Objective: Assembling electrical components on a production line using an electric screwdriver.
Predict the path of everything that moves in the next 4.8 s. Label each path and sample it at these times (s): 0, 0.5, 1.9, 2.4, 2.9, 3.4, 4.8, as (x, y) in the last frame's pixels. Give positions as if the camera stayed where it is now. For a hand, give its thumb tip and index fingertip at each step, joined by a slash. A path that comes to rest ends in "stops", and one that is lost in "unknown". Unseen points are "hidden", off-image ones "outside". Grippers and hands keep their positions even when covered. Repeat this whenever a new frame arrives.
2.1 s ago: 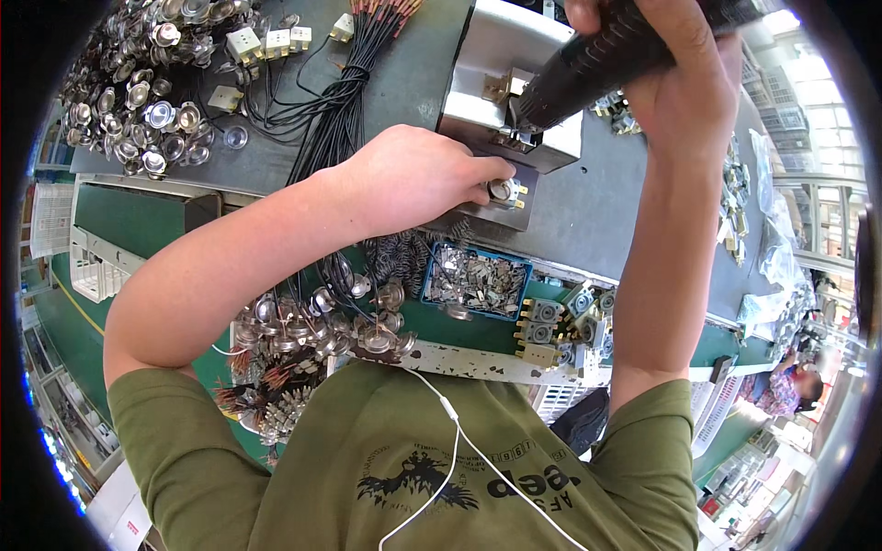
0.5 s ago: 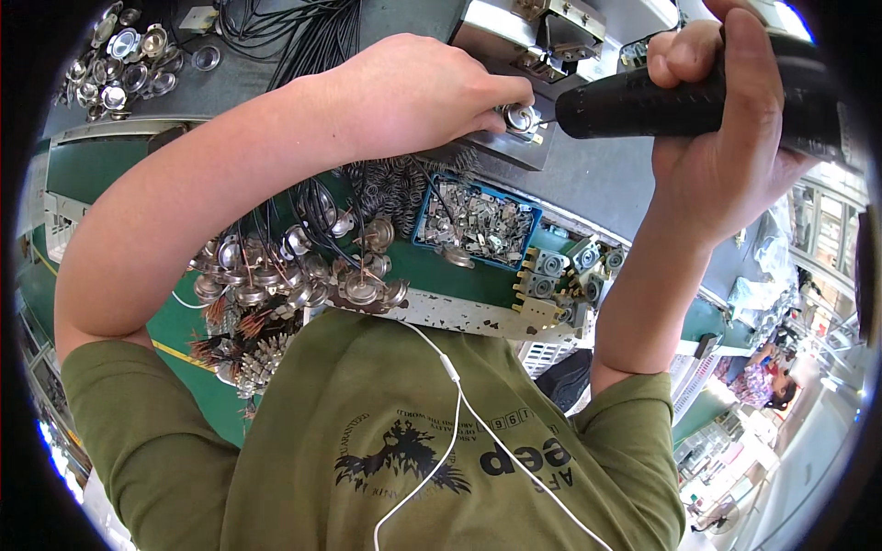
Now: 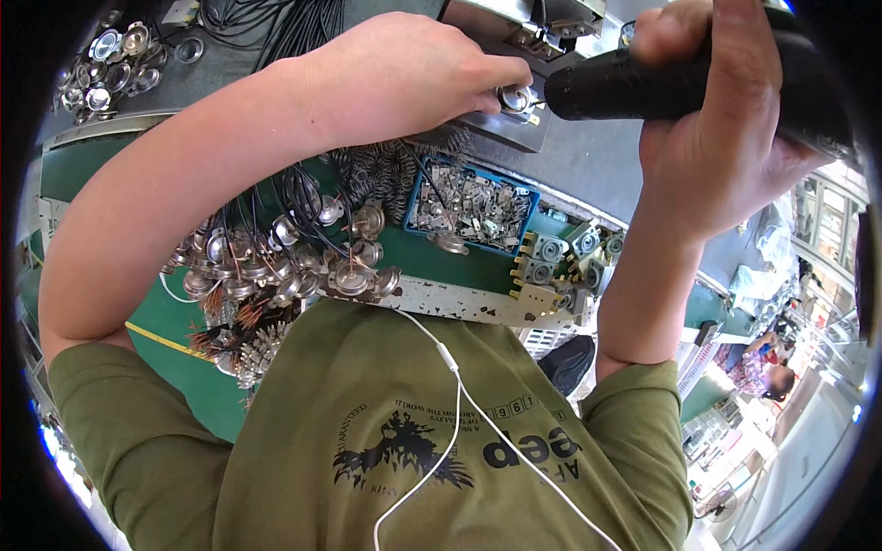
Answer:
black electric screwdriver: (703, 80) (731, 124) (763, 20) (731, 74) (668, 3) (684, 5) (715, 34)
thermostat switch with metal disc and wire: (517, 101) hidden (534, 111) (510, 100) (512, 105) (511, 99) hidden
left hand: (481, 106)/(505, 80) (483, 141)/(504, 120) (492, 121)/(493, 113) (476, 105)/(471, 93) (474, 109)/(469, 94) (478, 108)/(475, 76) outside
right hand: outside (814, 94)/(796, 53) unknown

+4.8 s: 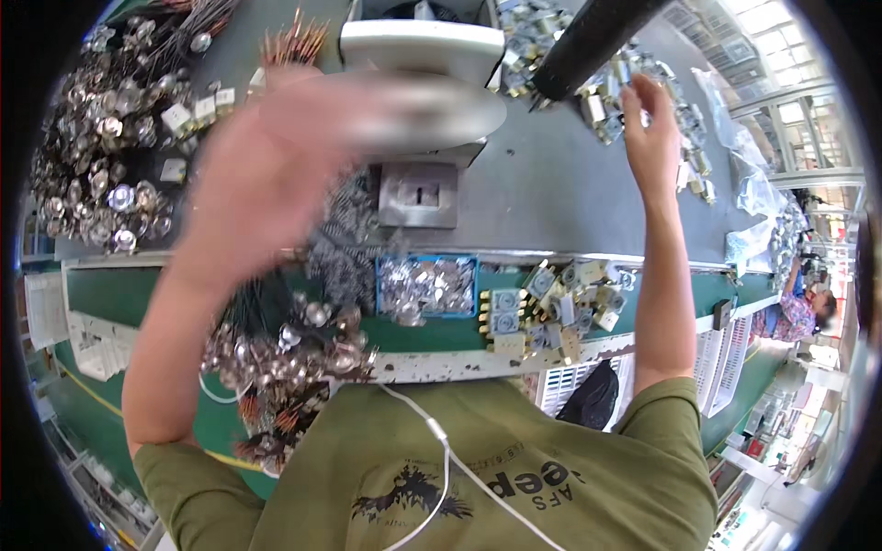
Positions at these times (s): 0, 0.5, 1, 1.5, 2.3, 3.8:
grey switch body with brass terminals: hidden (622, 148) (559, 201) (484, 209) (448, 194) (423, 188)
left hand: (342, 145)/(379, 102) (188, 103)/(180, 68) (317, 264)/(317, 255) (326, 262)/(318, 237) (311, 273)/(313, 263) (344, 269)/(348, 241)
right hand: (625, 92)/(640, 74) (612, 157)/(615, 132) (571, 218)/(565, 175) (500, 233)/(477, 180) (453, 225)/(429, 183) (396, 288)/(371, 267)

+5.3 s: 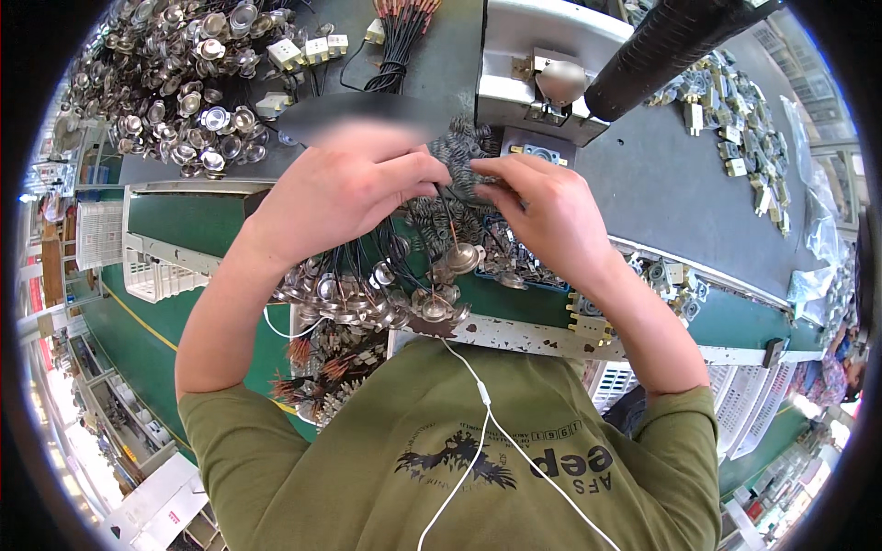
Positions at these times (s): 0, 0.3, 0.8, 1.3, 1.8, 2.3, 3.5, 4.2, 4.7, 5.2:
round metal disc on black wire: (462, 258) (485, 252) (484, 254) (475, 258) hidden hidden (473, 256) (599, 251) (613, 216) (574, 192)
left hand: (415, 189)/(435, 176) (432, 191)/(449, 172) (460, 198)/(463, 182) (460, 202)/(463, 189) (532, 186)/(509, 155) (525, 177)/(541, 154) (459, 200)/(469, 179) (458, 173)/(483, 126) (522, 196)/(537, 180) (484, 170)/(485, 158)
right hand: (487, 194)/(480, 168) (510, 195)/(487, 188) (576, 175)/(574, 158) (564, 178)/(568, 156) (579, 185)/(585, 169) (615, 189)/(620, 163) (548, 197)/(550, 159) (584, 248)/(566, 203) (590, 229)/(593, 185) (587, 186)/(543, 159)

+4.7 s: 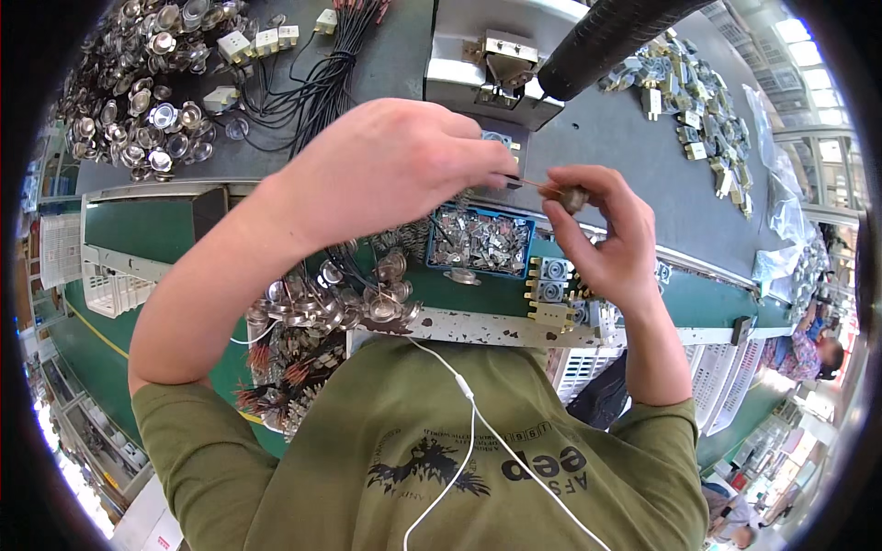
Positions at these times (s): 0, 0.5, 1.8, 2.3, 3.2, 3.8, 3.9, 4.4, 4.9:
black electric screwdriver: (627, 25) (627, 25) (627, 25) (627, 25) (627, 25) (627, 25) (627, 25) (627, 25) (689, 53)
round metal disc on black wire: (571, 198) (530, 174) (528, 173) (529, 174) (510, 177) (487, 215) (467, 236) (488, 146) (492, 148)
left hand: (474, 180)/(489, 163) (432, 154)/(434, 142) (443, 172)/(439, 152) (457, 173)/(440, 157) (435, 166)/(446, 154) (451, 218)/(461, 192) (435, 238)/(471, 217) (475, 161)/(482, 132) (475, 159)/(485, 135)
right hand: (547, 213)/(549, 167) (542, 168)/(496, 143) unknown

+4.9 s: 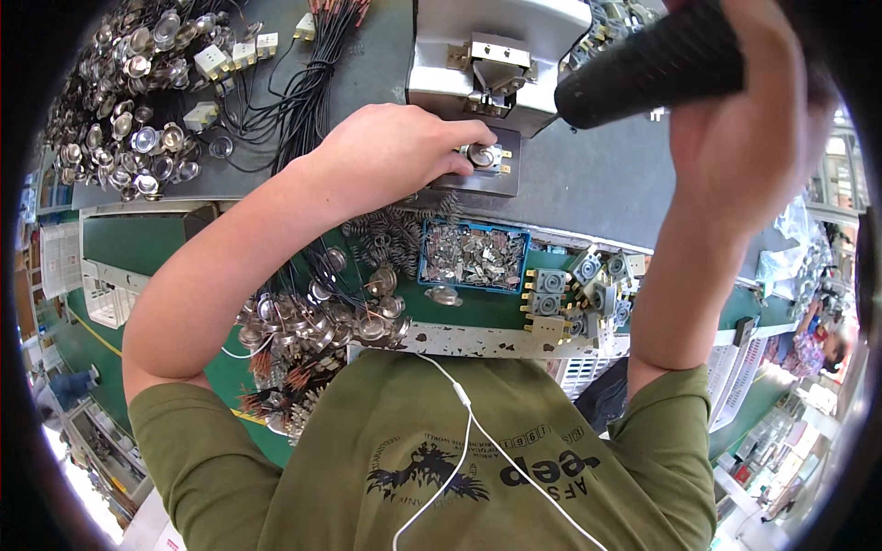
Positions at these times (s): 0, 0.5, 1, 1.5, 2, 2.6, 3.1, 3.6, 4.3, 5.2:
black electric screwdriver: (696, 58) (678, 26) outside (620, 8) (660, 63) (651, 69) (607, 78) (696, 137) (674, 42) outside
left hand: (462, 169)/(473, 143) (449, 168)/(479, 147) (454, 167)/(479, 152) (456, 166)/(480, 148) (464, 171)/(475, 142) (463, 165)/(483, 140) (464, 168)/(482, 143) (466, 260)/(460, 254) (468, 274)/(487, 254) (460, 268)/(474, 257)

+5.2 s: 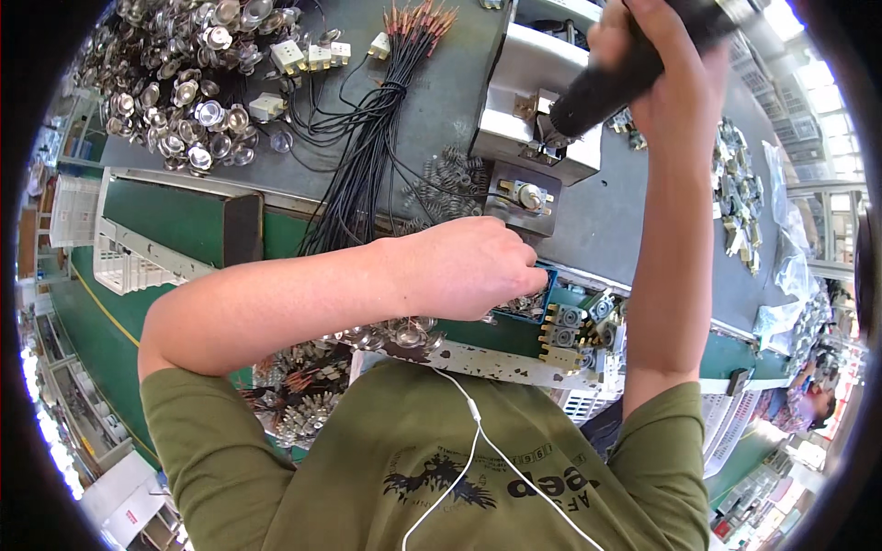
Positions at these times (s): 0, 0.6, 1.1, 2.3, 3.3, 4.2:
black electric screwdriver: (648, 52) (639, 68) (682, 133) (582, 105) (712, 129) (616, 78)
grey switch body with brass terminals: (528, 197) (528, 197) (534, 199) (533, 200) (534, 224) hidden
round metal disc on black wire: (531, 196) (531, 196) (533, 196) (531, 197) (530, 220) hidden
left hand: (498, 293)/(512, 286) (500, 215)/(496, 203) (511, 211)/(506, 200) (507, 207)/(497, 180) (505, 235)/(530, 213) (423, 78)/(428, 62)
right hand: (667, 7)/outside outside (647, 66)/(683, 45) (528, 74)/(593, 22) (688, 76)/(736, 64) (671, 177)/(679, 162)

